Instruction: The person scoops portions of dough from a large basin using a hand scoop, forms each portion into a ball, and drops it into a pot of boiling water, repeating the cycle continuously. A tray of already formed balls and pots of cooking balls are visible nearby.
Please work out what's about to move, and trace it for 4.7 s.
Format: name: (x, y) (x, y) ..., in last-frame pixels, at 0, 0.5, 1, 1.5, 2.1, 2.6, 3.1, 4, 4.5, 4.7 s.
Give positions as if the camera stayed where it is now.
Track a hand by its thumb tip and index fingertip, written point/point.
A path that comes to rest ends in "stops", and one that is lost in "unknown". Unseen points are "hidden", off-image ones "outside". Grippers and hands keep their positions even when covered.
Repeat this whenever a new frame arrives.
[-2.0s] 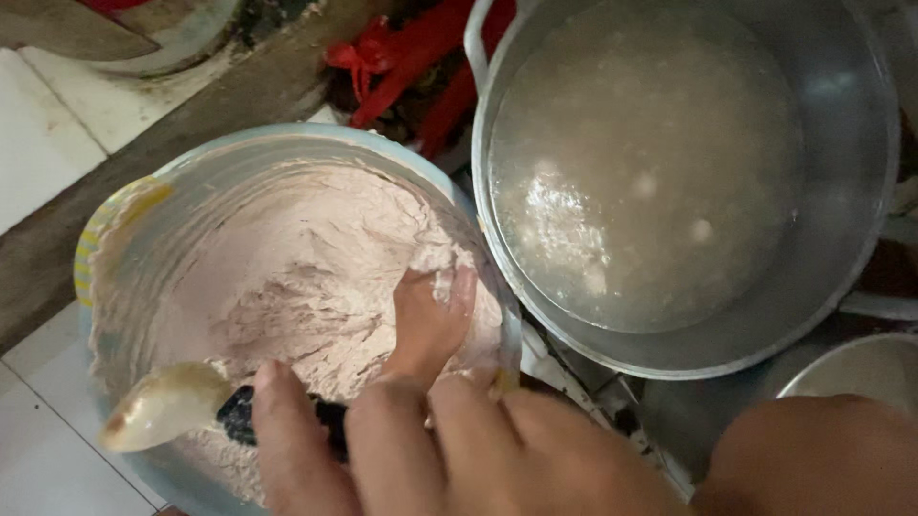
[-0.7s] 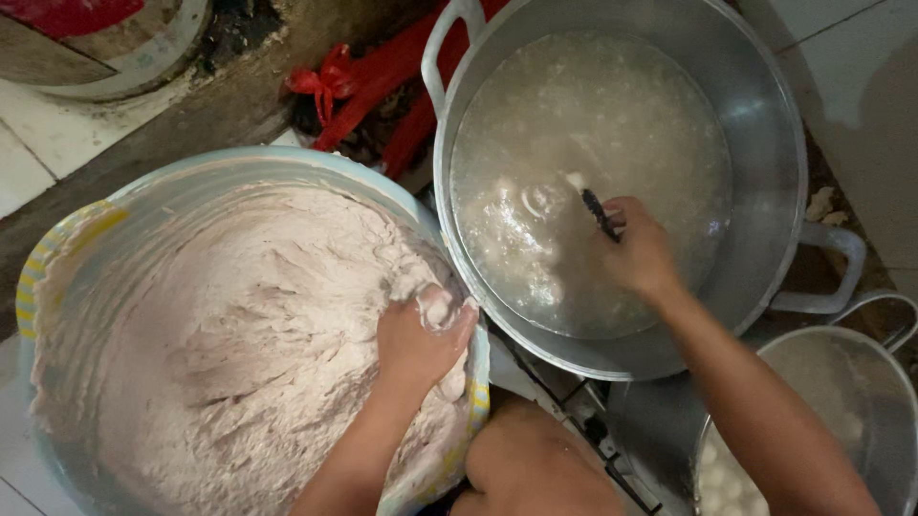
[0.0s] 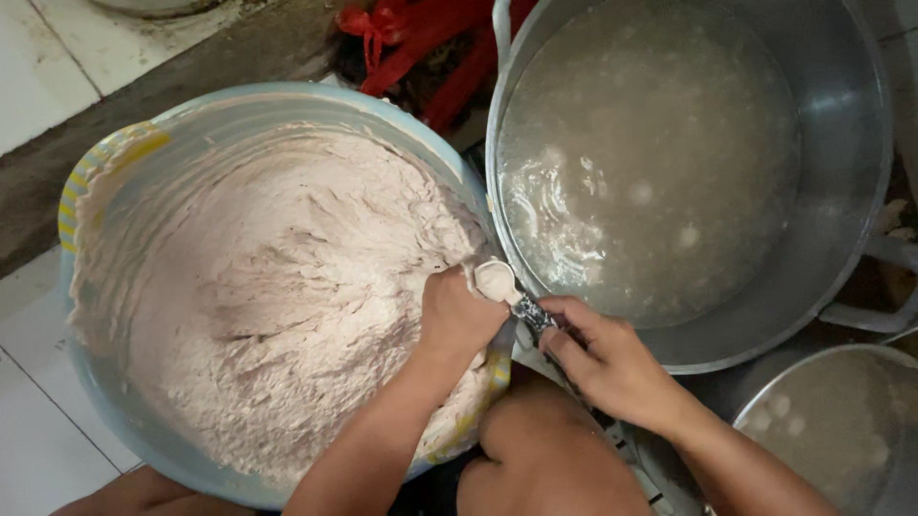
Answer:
small white scoop with black patterned handle: (518, 300) (652, 228) (525, 321) (656, 269) (535, 326) (644, 238) (602, 285) (635, 286) (552, 323) (638, 273)
left hand: (503, 281)/(491, 273) (500, 281)/(480, 284) (507, 297)/(498, 287) (508, 293)/(484, 289) (516, 306)/(494, 278) (488, 302)/(449, 266) (511, 297)/(487, 300) (511, 298)/(487, 293) (515, 309)/(499, 294) (515, 307)/(488, 294)
right hand: (553, 335)/(540, 309) (652, 268)/(651, 241) (560, 353)/(545, 324) (663, 300)/(666, 273) (570, 357)/(549, 336) (652, 273)/(664, 247) (633, 322)/(621, 295) (646, 328)/(646, 296) (588, 355)/(569, 316) (649, 315)/(648, 268)

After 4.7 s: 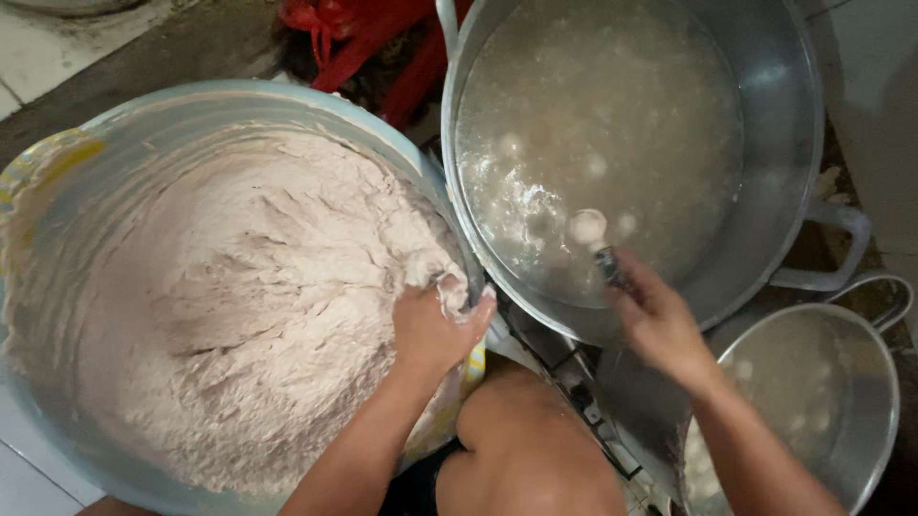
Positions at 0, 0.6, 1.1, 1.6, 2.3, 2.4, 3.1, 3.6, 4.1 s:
small white scoop with black patterned handle: (602, 254) (507, 313) (591, 215) (606, 216) (578, 238) (598, 225) (517, 290) (598, 231) (497, 292)
left hand: (486, 297)/(458, 286) (492, 299)/(478, 283) (448, 296)/(395, 274) (470, 281)/(449, 276) (477, 285)/(443, 273) (477, 284)/(447, 271) (478, 287)/(462, 275) (475, 277)/(456, 284) (464, 273)/(452, 274)
right hand: (616, 294)/(611, 249) (536, 345)/(521, 308) (591, 246)/(587, 212) (609, 253)/(599, 243) (593, 280)/(585, 235) (612, 258)/(608, 215) (550, 315)/(530, 281) (607, 271)/(603, 236) (528, 314)/(506, 288)

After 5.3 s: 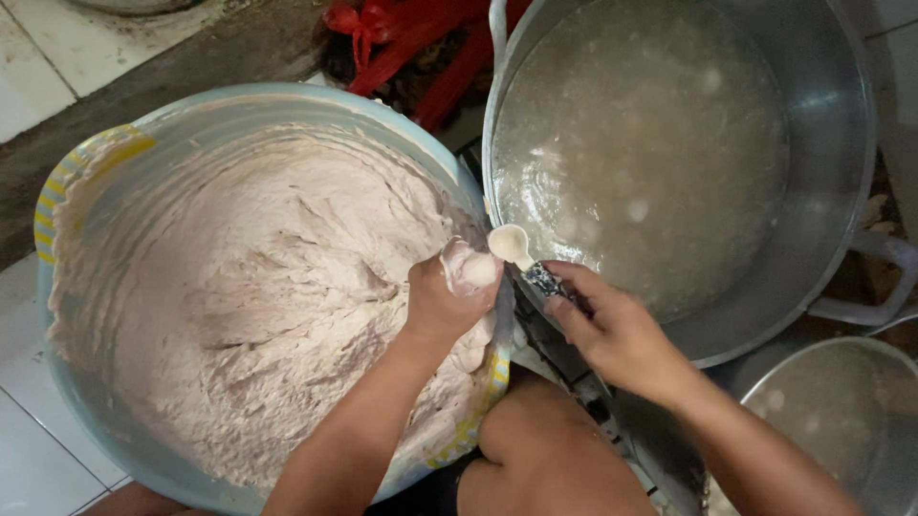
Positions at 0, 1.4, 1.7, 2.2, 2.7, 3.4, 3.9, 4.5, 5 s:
small white scoop with black patterned handle: (532, 269) (538, 221) (581, 181) (499, 278) (564, 150) (496, 270) (569, 165) (499, 266) (572, 171)
left hand: (498, 261)/(476, 258) (481, 261)/(455, 244) (480, 253)/(464, 246) (481, 264)/(468, 257) (456, 230)/(409, 221) (478, 247)/(468, 239) (480, 250)/(463, 241) (484, 252)/(467, 246) (478, 251)/(460, 250)
right hand: (557, 309)/(546, 274) (554, 262)/(541, 217) (585, 219)/(579, 179) (525, 305)/(503, 273) (561, 170)/(564, 132) (531, 299)/(518, 266) (582, 191)/(577, 156) (536, 289)/(514, 262) (580, 211)/(575, 177)

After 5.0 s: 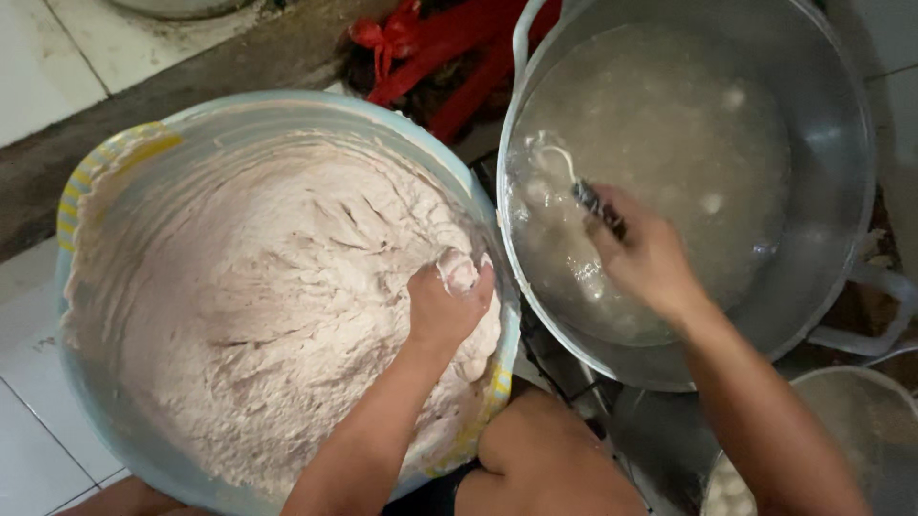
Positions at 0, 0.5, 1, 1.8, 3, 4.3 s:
small white scoop with black patterned handle: (581, 191) (507, 289) (606, 164) (515, 273) (614, 197) (542, 288)
left hand: (485, 264)/(467, 262) (492, 275)/(468, 264) (490, 293)/(456, 270) (487, 273)/(465, 256) (410, 195)/(362, 206) (496, 289)/(474, 271)
right hand: (587, 230)/(583, 196) (537, 314)/(515, 282) (604, 184)/(620, 156) (550, 296)/(534, 271) (614, 234)/(612, 191) (570, 318)/(554, 280)

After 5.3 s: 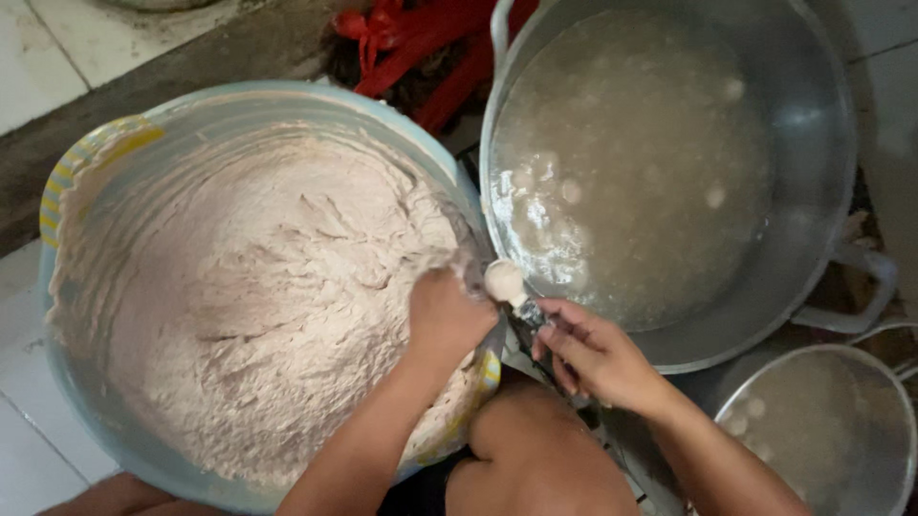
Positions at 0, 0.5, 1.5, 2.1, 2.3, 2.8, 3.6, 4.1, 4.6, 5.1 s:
small white scoop with black patterned handle: (524, 305) (631, 229) (546, 322) (543, 327) (528, 339) (628, 308) (564, 319) (658, 269) (526, 332) (622, 288)
left hand: (493, 292)/(466, 266) (480, 302)/(452, 279) (495, 307)/(469, 300) (512, 317)/(494, 314) (513, 319)/(502, 309) (498, 313)/(483, 303) (487, 313)/(470, 275) (490, 300)/(478, 299) (507, 313)/(497, 302) (494, 304)/(479, 297)
right hand: (551, 329)/(533, 303) (628, 252)/(641, 228) (577, 352)/(560, 330) (569, 366)/(563, 323) (553, 372)/(538, 336) (634, 342)/(639, 303) (586, 353)/(570, 314) (661, 306)/(670, 275) (545, 359)/(536, 331) (633, 323)/(636, 287)

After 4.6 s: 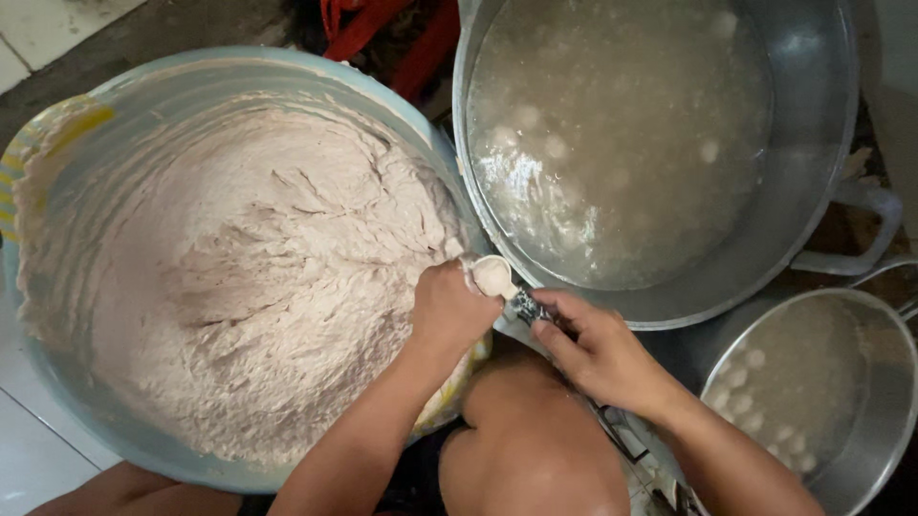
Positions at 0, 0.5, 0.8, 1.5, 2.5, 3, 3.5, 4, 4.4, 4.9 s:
small white scoop with black patterned handle: (516, 297) (616, 246) (549, 282) (575, 254) (553, 235) (649, 151) (521, 278) (546, 234) (535, 252) (503, 274)
left hand: (497, 280)/(487, 269) (484, 271)/(469, 265) (497, 278)/(480, 277) (497, 276)/(473, 276) (308, 311)/(247, 305) (463, 267)/(401, 236) (483, 267)/(467, 259) (478, 256)/(451, 244) (476, 252)/(461, 253) (473, 266)/(433, 227)
right hand: (538, 323)/(527, 295) (627, 281)/(630, 244) (574, 315)/(567, 281) (591, 284)/(583, 243) (570, 258)/(555, 244) (644, 182)/(655, 148) (551, 310)/(540, 277) (561, 267)/(554, 228) (559, 281)/(553, 247) (528, 303)/(513, 266)

